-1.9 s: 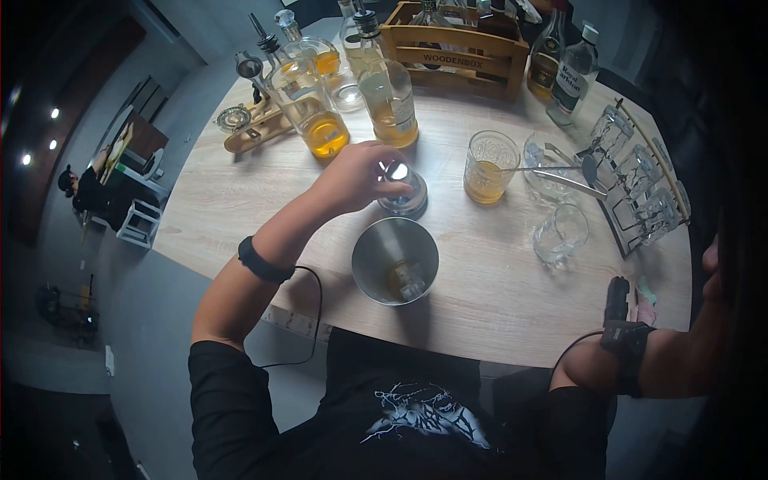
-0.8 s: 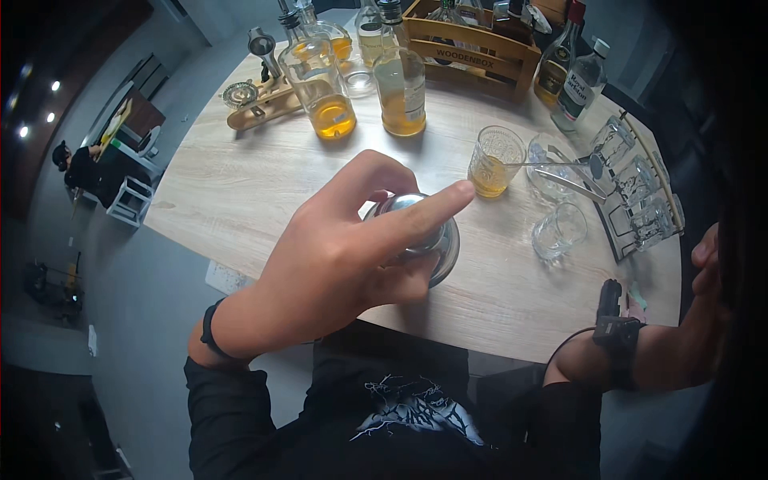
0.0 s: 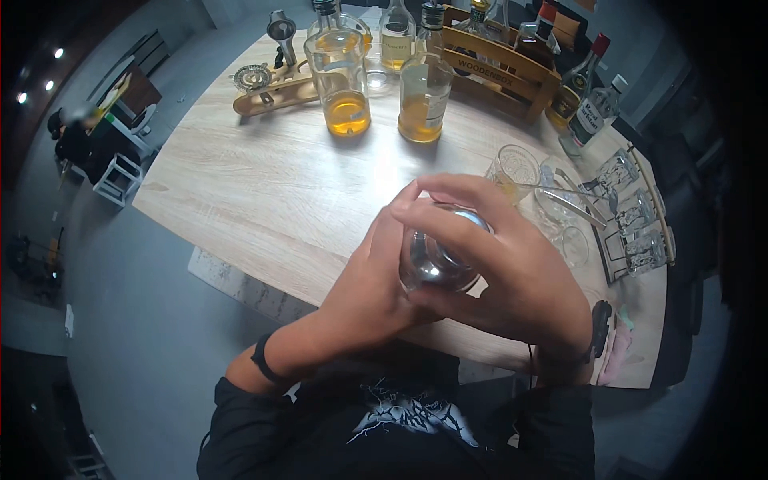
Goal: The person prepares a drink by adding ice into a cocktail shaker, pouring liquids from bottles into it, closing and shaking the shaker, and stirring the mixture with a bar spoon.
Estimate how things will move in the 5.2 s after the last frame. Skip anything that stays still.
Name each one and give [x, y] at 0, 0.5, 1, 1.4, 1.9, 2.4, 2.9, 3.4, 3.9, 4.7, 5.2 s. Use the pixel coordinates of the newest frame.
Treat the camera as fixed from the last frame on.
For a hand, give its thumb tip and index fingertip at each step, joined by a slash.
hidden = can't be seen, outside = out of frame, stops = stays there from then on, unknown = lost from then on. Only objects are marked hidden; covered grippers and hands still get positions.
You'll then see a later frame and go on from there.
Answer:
steel cocktail shaker cup: [432, 271] [424, 277] [422, 274] [428, 271] [456, 245] [437, 303] [429, 328] [529, 253] [540, 254] [554, 250] [543, 258]
domed steel shaker lid: [446, 248] [438, 248] [430, 245] [447, 236] [529, 198] [479, 261] [473, 299] [628, 221] [647, 227] [659, 211] [628, 212]
left hand: [447, 292]/[420, 190] [448, 302]/[413, 208] [430, 289]/[414, 231] [426, 314]/[400, 225] [439, 327]/[419, 231] [446, 345]/[440, 261] [426, 381]/[463, 294] [346, 396]/[271, 359] outside/[167, 469] [373, 447]/[232, 367] [361, 361]/[249, 215]
right hand: [431, 291]/[407, 212] [418, 289]/[413, 219] [419, 309]/[420, 197] [417, 310]/[476, 196] [451, 269]/[620, 131] [406, 340]/[526, 210] [402, 382]/[531, 256] [527, 294]/[704, 178] unknown

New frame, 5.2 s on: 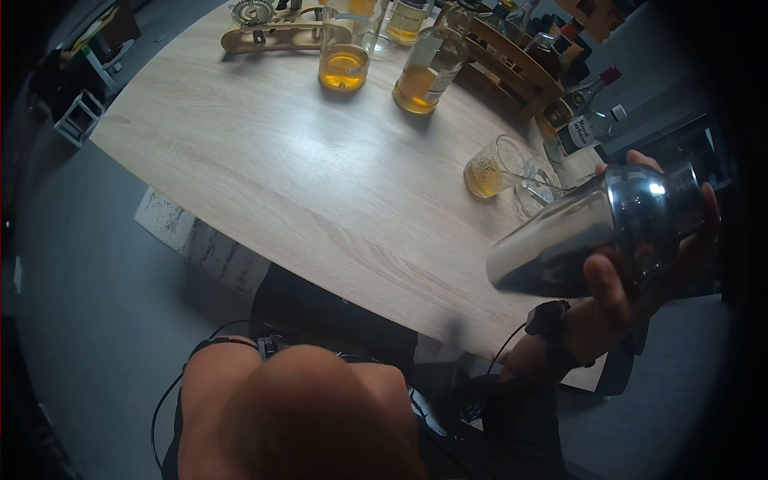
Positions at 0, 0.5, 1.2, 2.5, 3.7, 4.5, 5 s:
steel cocktail shaker cup: [556, 244] [561, 236] [554, 220] [447, 215] [384, 221] [371, 223] [371, 220]
domed steel shaker lid: [650, 216] [656, 206] [638, 176] [543, 148] [446, 142] [421, 169] [419, 170]
left hand: [491, 330]/[490, 35] outside/[326, 475] [356, 261]/[321, 237] [396, 287]/[390, 209] [386, 275]/[349, 199] [380, 273]/[344, 205] [383, 272]/[347, 205]
right hand: [597, 247]/[708, 185] [604, 248]/[704, 170] [604, 225]/[680, 143] [487, 187]/[590, 104] [425, 162]/[469, 104] [421, 194]/[429, 141] [418, 197]/[428, 146]

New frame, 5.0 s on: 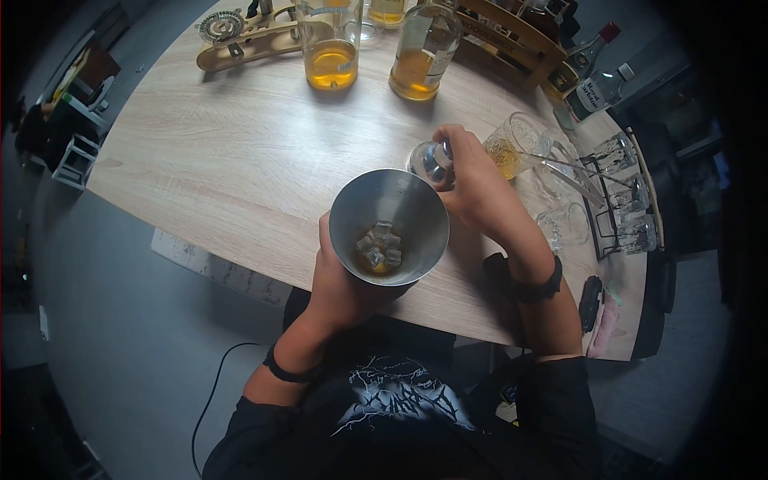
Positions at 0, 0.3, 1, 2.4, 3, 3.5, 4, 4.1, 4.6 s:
steel cocktail shaker cup: [389, 228] [388, 229] [395, 222] [368, 223] [440, 169] [502, 104] [495, 98] [484, 113] [497, 122]
twisted steel bar spoon: [557, 161] [557, 161] [557, 161] hidden [590, 162] [590, 146] [632, 163] [641, 167] [596, 251]
left hand: [410, 281]/[361, 216] [410, 279]/[360, 214] [418, 271]/[359, 203] [411, 262]/[393, 214] [489, 226]/[473, 125] [532, 184]/[502, 91] [506, 164]/[481, 67] [493, 163]/[460, 73] unknown
right hand: [435, 194]/[437, 138] [477, 192]/[486, 129] unknown

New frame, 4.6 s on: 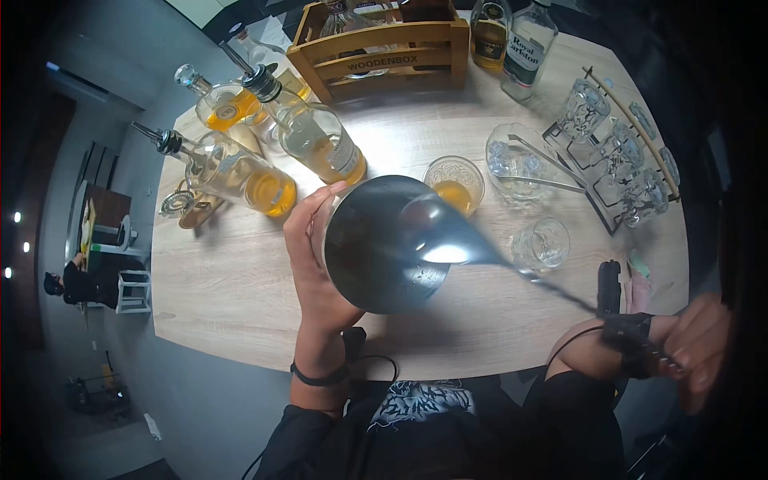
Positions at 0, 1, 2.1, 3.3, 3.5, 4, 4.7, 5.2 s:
steel cocktail shaker cup: [379, 239] [400, 265] [374, 247] [348, 247] [355, 250] [361, 246] [365, 247] [380, 250]
twisted steel bar spoon: [558, 292] [476, 333] [518, 291] [602, 290] [595, 286] [596, 267] [617, 286] [619, 286]
clear ice cube: hidden hidden [352, 268] [548, 246] [538, 249] hidden hidden hidden
right hand: [686, 389]/[692, 371] [504, 367]/[507, 354] [664, 319]/[666, 293] [651, 317]/[644, 313] [625, 298]/[622, 295] [620, 261]/[618, 259] [685, 280]/[668, 268] unknown

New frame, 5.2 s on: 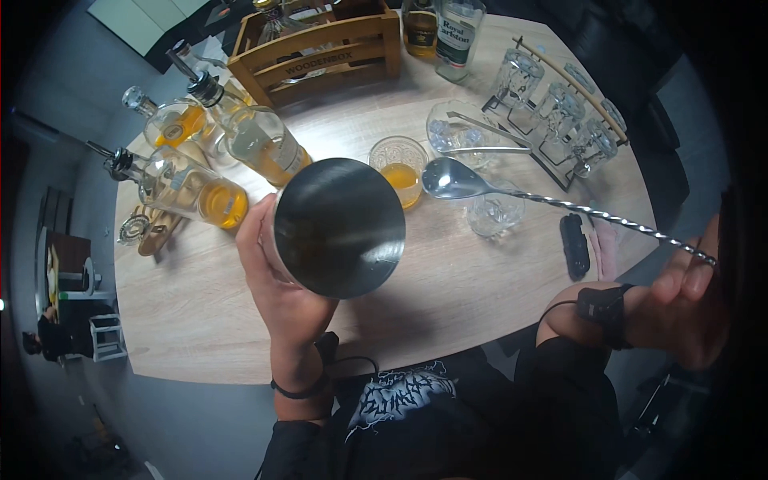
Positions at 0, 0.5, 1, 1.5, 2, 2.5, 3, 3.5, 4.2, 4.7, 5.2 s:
steel cocktail shaker cup: [334, 229] [347, 247] [370, 278] [370, 269] [372, 265] [370, 271] [370, 279] [365, 274] stops
twisted steel bar spoon: [578, 209] [501, 289] [462, 306] [453, 272] [463, 263] [466, 267] [472, 274] [470, 266] [465, 266] stops
left hand: [354, 255]/[268, 201] [362, 266]/[269, 205] [382, 281]/[309, 214] [382, 271]/[309, 208] [381, 266]/[314, 205] [377, 265]/[311, 205] [369, 252]/[309, 210] [367, 253]/[300, 208] [349, 244]/[317, 207] [339, 238]/[306, 206] [342, 244]/[308, 207]
right hand: [711, 312]/[707, 342] [614, 225]/[610, 238] [491, 338]/[496, 338] [492, 410]/[465, 305] [518, 312]/[491, 283] [501, 303]/[493, 268] [531, 294]/[521, 279] [528, 274]/[520, 275] [519, 279]/[509, 275] [510, 270]/[499, 266] [498, 274]/[489, 268]

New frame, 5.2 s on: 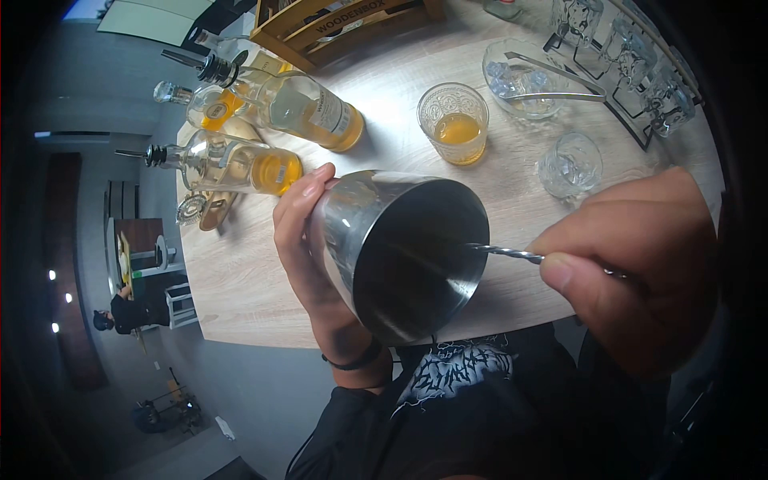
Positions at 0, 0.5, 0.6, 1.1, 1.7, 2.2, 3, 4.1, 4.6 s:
steel cocktail shaker cup: [401, 252] [386, 229] [379, 218] [362, 205] [396, 198] [379, 186] [380, 187] [400, 242] [403, 245]
twisted steel bar spoon: [516, 253] [518, 255] [517, 252] [521, 221] [564, 187] [654, 184] [634, 203] [512, 260] [508, 255]
clear ice cube: hidden hidden hidden [320, 241] [419, 174] [580, 134] hidden hidden hidden
left hand: [378, 219]/[333, 181] [398, 237]/[294, 182] [392, 242]/[293, 186] [390, 234]/[286, 179] [391, 230]/[316, 172] [396, 229]/[310, 167] [396, 231]/[308, 167] [415, 242]/[314, 176] [413, 229]/[322, 179]
right hand: [562, 275]/[553, 263] [616, 278]/[612, 268] [634, 262]/[633, 256] [684, 220]/[674, 232] [705, 209]/[687, 233] unknown

